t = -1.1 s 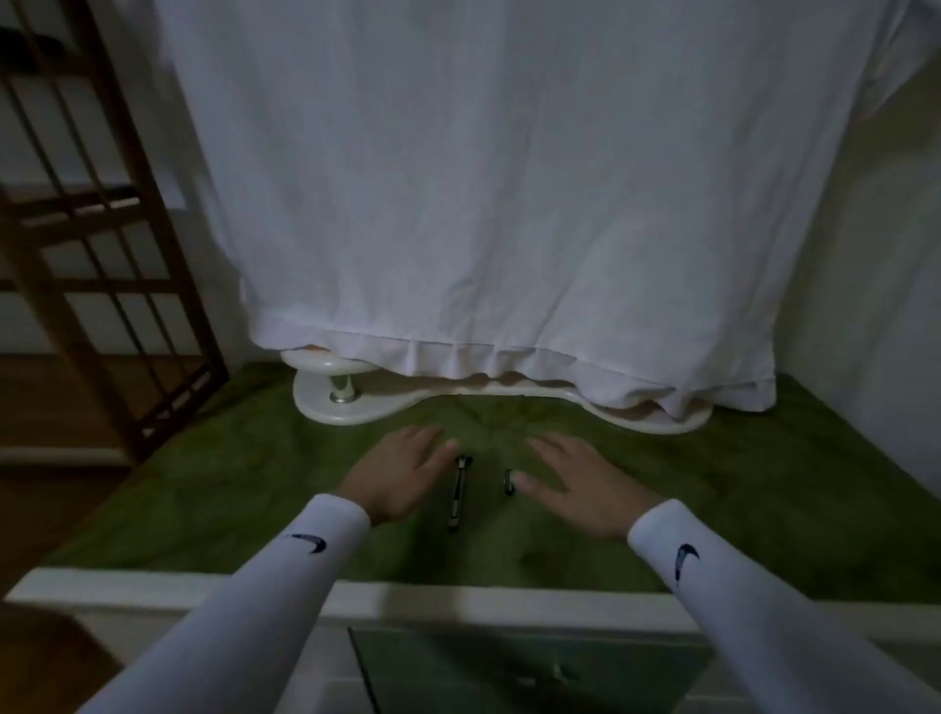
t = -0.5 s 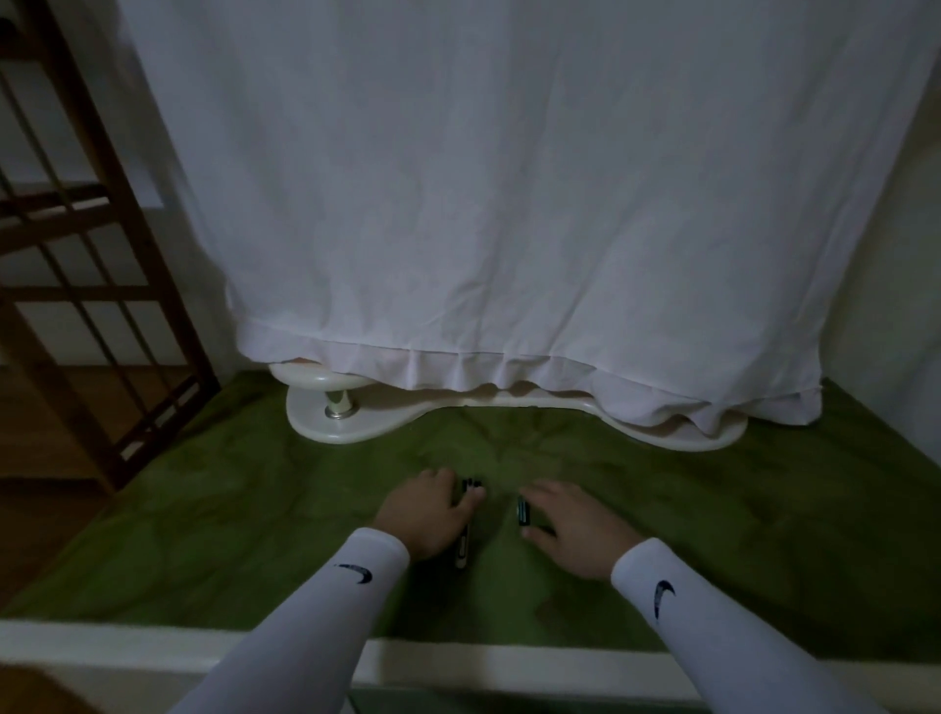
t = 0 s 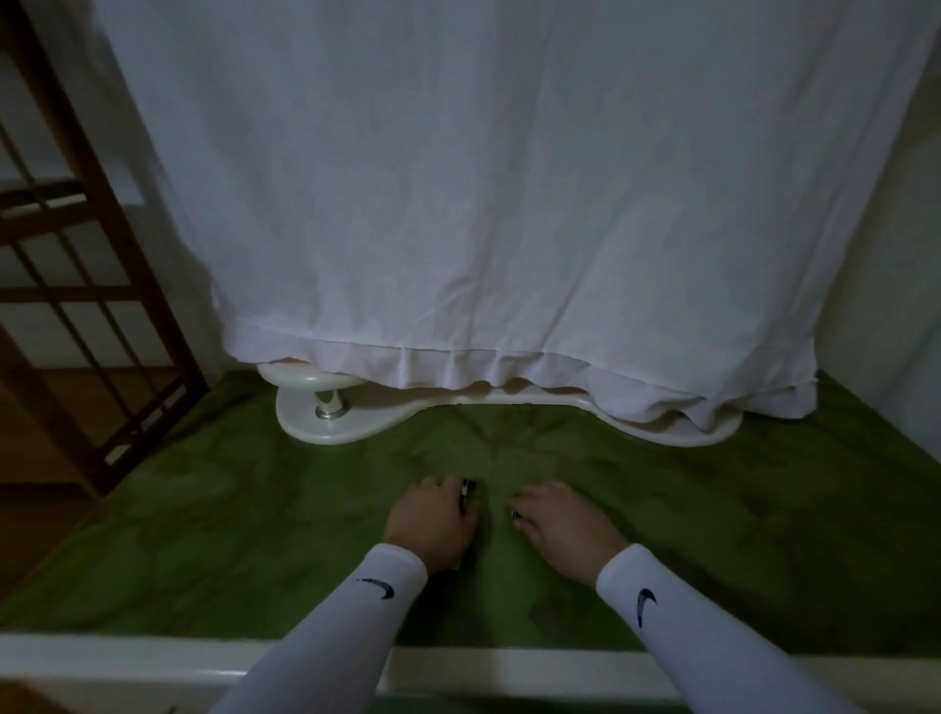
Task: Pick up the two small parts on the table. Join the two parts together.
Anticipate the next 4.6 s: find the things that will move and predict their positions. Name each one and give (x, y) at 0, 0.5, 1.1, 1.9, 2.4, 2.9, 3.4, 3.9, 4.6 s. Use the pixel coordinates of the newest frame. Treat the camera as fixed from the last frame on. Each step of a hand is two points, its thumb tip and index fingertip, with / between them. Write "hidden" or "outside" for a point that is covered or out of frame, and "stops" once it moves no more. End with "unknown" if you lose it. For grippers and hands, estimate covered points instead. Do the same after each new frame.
black and silver razor handle: (463, 512) (463, 492) (479, 527) (487, 528) (492, 525) (493, 526) (490, 526) (486, 527) (483, 531)
small dark razor cartridge: (515, 512) (526, 472) (526, 475) (517, 478) stops
left hand: (477, 495)/(457, 493) (472, 465)/(476, 475) (499, 502)/(505, 502) (499, 480)/(500, 525) (499, 482)/(500, 518) (500, 480)/(503, 514) (499, 481)/(500, 515) (497, 478)/(496, 521) (496, 484)/(501, 524)
right hand: (514, 511)/(507, 503) (531, 463)/(516, 456) (538, 474)/(514, 463) (528, 483)/(507, 466) stops

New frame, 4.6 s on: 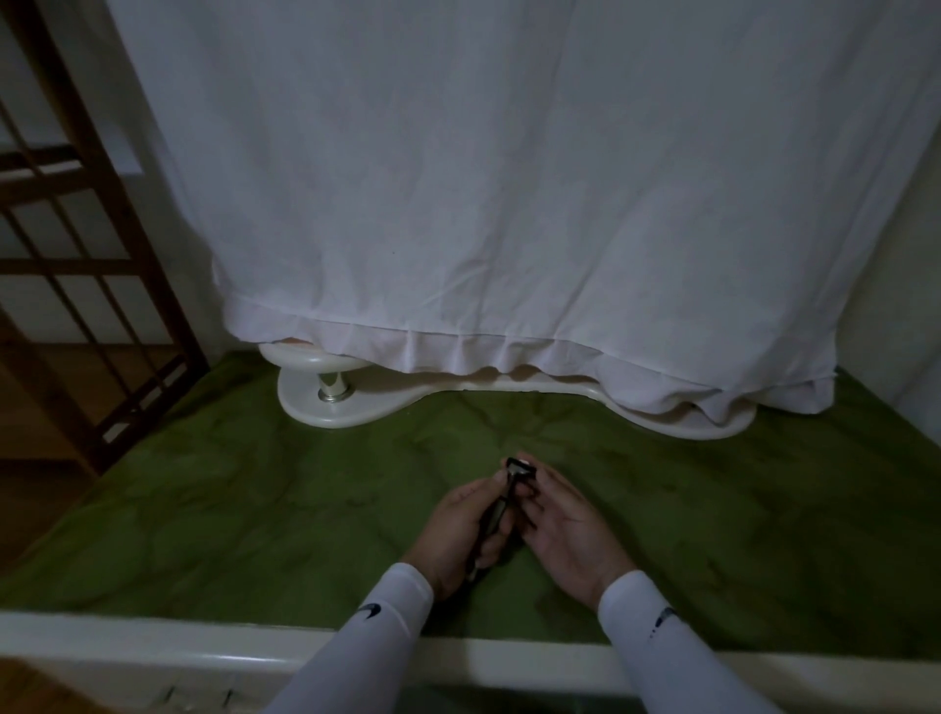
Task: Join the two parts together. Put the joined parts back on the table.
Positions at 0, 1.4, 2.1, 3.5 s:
small dark razor cartridge: (520, 468) (525, 475) (511, 470) (491, 474)
left hand: (505, 473)/(510, 514) (513, 488)/(512, 506) (507, 479)/(499, 488) (488, 482)/(470, 505)
right hand: (532, 471)/(511, 455) (536, 474)/(519, 465) (529, 469)/(509, 468) (535, 495)/(536, 521)

